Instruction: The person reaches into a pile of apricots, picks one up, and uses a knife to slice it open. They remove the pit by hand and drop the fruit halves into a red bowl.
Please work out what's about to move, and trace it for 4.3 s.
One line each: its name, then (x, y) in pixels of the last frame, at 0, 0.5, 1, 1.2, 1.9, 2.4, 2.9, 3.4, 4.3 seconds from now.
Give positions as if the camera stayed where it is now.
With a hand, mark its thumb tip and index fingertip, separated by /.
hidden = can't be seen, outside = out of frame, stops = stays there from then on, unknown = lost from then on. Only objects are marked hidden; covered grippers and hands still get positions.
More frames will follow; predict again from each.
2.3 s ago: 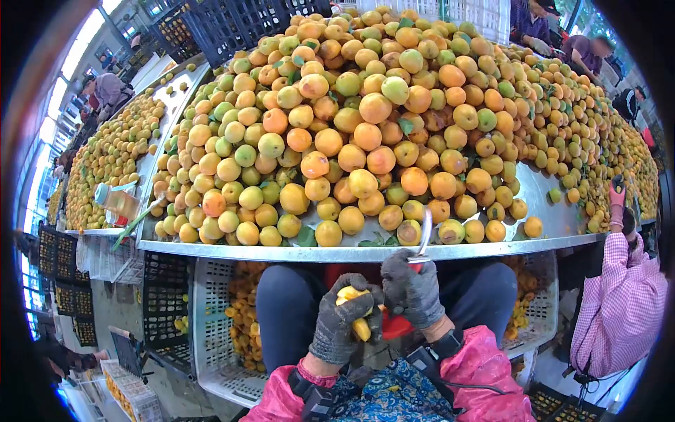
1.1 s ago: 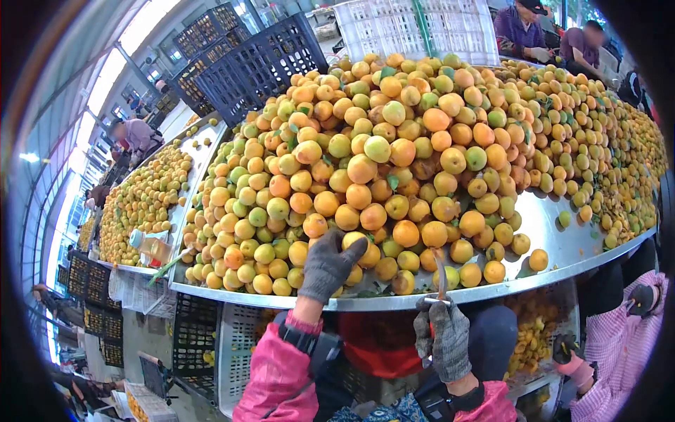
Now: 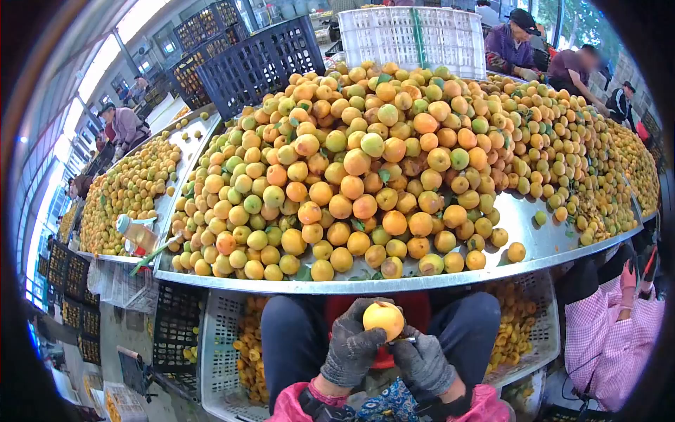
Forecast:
curved knife with red handle: (403, 339) (396, 348) (391, 330) (382, 333) (401, 298) (483, 277) (466, 309) (452, 318) (423, 333)
yellow apricot: (383, 321) (376, 344) (378, 324) (368, 327) (328, 360) hidden hidden hidden (403, 341)
left hand: (384, 333)/(390, 306) (376, 360)/(383, 330) (392, 342)/(372, 311) (392, 337)/(368, 317) (388, 369)/(391, 352) (374, 334)/(368, 334) (407, 319)/(404, 310) (412, 321)/(411, 314) (382, 327)/(411, 335)
right hand: (394, 344)/(390, 333) (397, 359)/(410, 347) (385, 343)/(390, 303) (381, 348)/(382, 305) (382, 310)/(385, 295) (468, 284)/(454, 277) (497, 268)/(480, 259) (477, 260)/(465, 257) (401, 358)/(414, 323)

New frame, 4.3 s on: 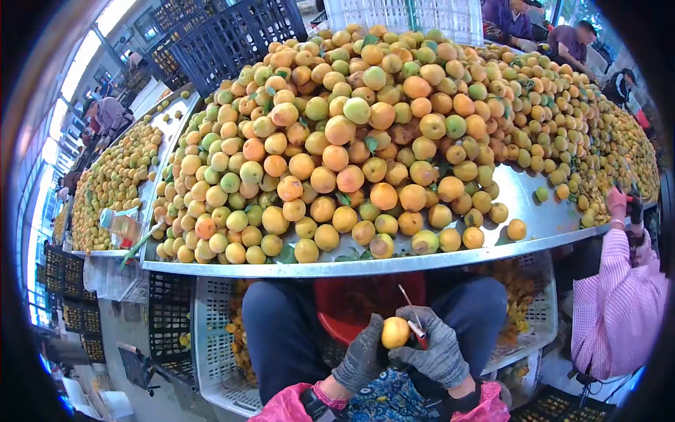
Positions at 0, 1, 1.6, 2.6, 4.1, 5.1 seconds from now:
curved knife with red handle: (416, 323) (399, 366) (387, 359) (422, 309) (362, 344) (420, 339)
yellow apricot: (394, 332) (385, 357) (377, 349) (373, 334) (333, 359) (367, 360)
left hand: (372, 314)/(403, 322) (370, 327)/(400, 343) (364, 333)/(381, 338) (338, 319)/(371, 323) (317, 338)/(351, 342) (352, 344)/(375, 344)
right hand: (393, 351)/(406, 312) (384, 373)/(384, 338) (368, 359)/(377, 335) (420, 310)/(384, 316) (340, 366)/(336, 355) (378, 332)/(375, 337)

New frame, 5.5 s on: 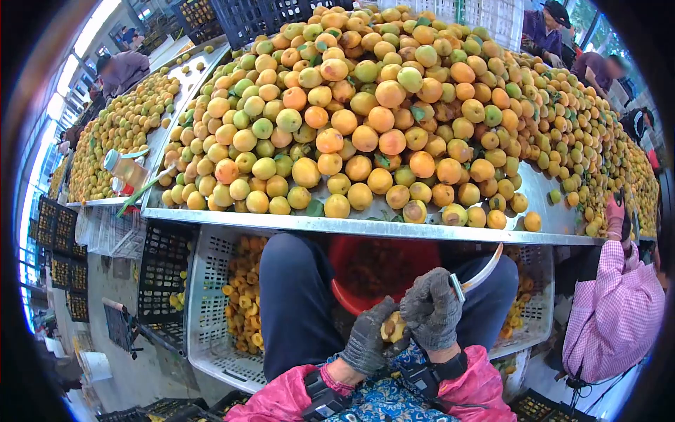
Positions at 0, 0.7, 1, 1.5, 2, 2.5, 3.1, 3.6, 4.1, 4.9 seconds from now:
curved knife with red handle: (466, 285) (405, 297) (432, 268) (466, 248) (409, 271) (447, 284) (453, 266) (474, 247) (456, 266) (447, 286)
yellow apricot: (392, 328) (395, 346) (399, 327) (404, 297) (379, 267) (359, 270) hidden hidden hidden hidden
deep orange apricot: (422, 164) (422, 164) (422, 164) (422, 164) (422, 164) (422, 164) (422, 164) (424, 162) (413, 236) (410, 307)
left hand: (408, 334)/(400, 313) (396, 333)/(404, 319) (404, 313)/(409, 303) (412, 280)/(412, 272) (360, 245)/(380, 253) (330, 248)/(363, 251) (337, 205)/(331, 192) (437, 169)/(416, 158) (432, 249)/(424, 235) (395, 280)/(423, 290)
right hand: (435, 278)/(423, 290) (379, 320)/(375, 317) (406, 278)/(400, 283) (449, 240)/(435, 255) (387, 274)/(390, 264) (410, 287)/(408, 282) (445, 280)/(435, 273) (476, 260)/(462, 250) (452, 281)/(442, 269) (430, 309)/(426, 293)

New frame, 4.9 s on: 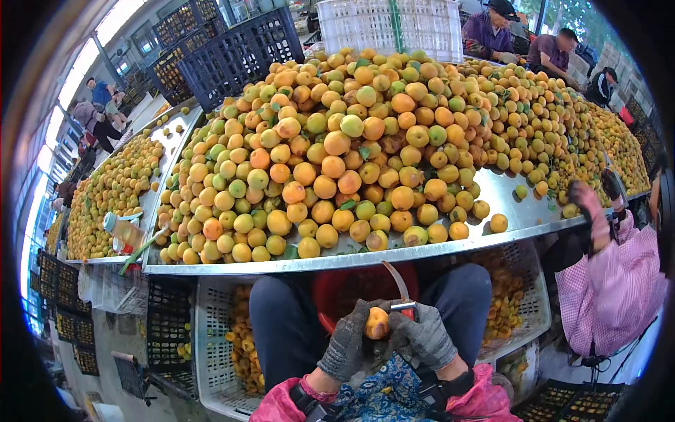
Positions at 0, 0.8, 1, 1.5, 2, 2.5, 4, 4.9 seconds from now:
curved knife with red handle: (404, 300) (392, 310) (395, 309) (388, 304) (376, 330) (377, 343) (367, 330) (367, 330)
deep orange apricot: (377, 323) (369, 331) (371, 332) (351, 325) (360, 324) (359, 336) (359, 324) (360, 327)
left hand: (359, 302)/(389, 307) (356, 314)/(375, 315) (358, 318)/(375, 318) (335, 321)/(360, 318) (351, 325)/(365, 315) (370, 346)/(363, 324) (357, 324)/(363, 317) (366, 328)/(361, 312)
right hand: (390, 321)/(387, 308) (373, 337)/(373, 321) (374, 334)/(376, 321) (385, 315)/(394, 303) (379, 345)/(379, 331) (381, 358)/(386, 343) (369, 345)/(370, 308) (370, 343)/(369, 311)

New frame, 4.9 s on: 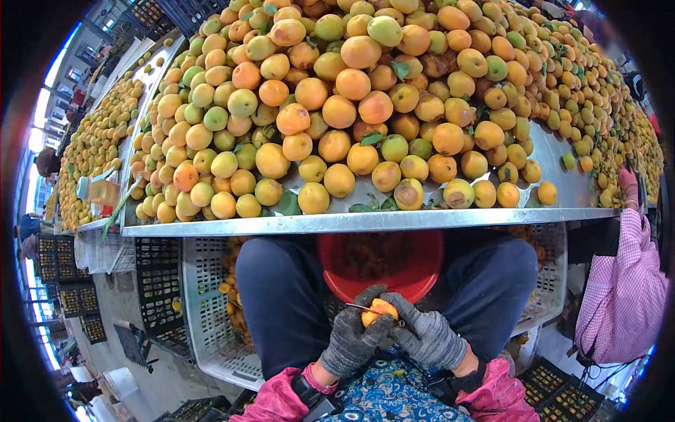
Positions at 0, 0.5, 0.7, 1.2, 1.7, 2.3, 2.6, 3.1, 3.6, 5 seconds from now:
curved knife with red handle: (388, 318) (400, 298) (411, 294) (429, 286) (403, 286) (405, 241) (419, 229) (406, 249) (379, 277) (458, 233)
deep orange apricot: (380, 313) (382, 315) (389, 325) (351, 358) (343, 359) (374, 343) (380, 327) (360, 291) (369, 287) hidden
left hand: (388, 318)/(382, 293) (387, 338)/(380, 294) (392, 353)/(387, 299) (332, 348)/(369, 344) (320, 325)/(361, 345) (382, 331)/(381, 310) (370, 293)/(393, 296) (329, 261)/(369, 261) (357, 295)/(360, 271) (368, 96)/(347, 70)
right hand: (391, 334)/(393, 292) (404, 313)/(396, 304) (409, 313)/(403, 317) (415, 298)/(410, 310) (354, 302)/(343, 295) (385, 250)/(376, 262) (395, 243)/(385, 254) (376, 269)/(380, 250) (363, 306)/(371, 278) (452, 246)/(440, 242)

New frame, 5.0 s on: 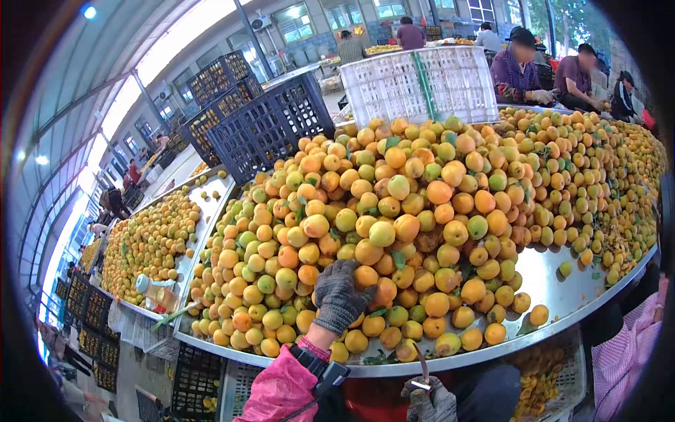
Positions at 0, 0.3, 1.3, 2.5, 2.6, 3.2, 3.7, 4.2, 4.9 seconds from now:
curved knife with red handle: (424, 379) (420, 388) outside (387, 421) (389, 421) (403, 406) (313, 408) (294, 408) (390, 386)
pale orange apricot: (365, 277) (363, 338) outside (380, 420) (382, 418) (369, 419) outside outside (360, 407)
left hand: (371, 284)/(357, 265) (364, 348)/(365, 330) outside/(379, 412) outside/(377, 406) outside/(379, 405) outside/(372, 414) outside outside (356, 398)/(356, 384)
right hand: (416, 388)/(413, 384) (416, 401)/(407, 389) outside outside/(396, 403) outside/(396, 402) (397, 415)/(394, 407) (303, 418)/(309, 400) (285, 411)/(287, 409) (373, 397)/(373, 394)

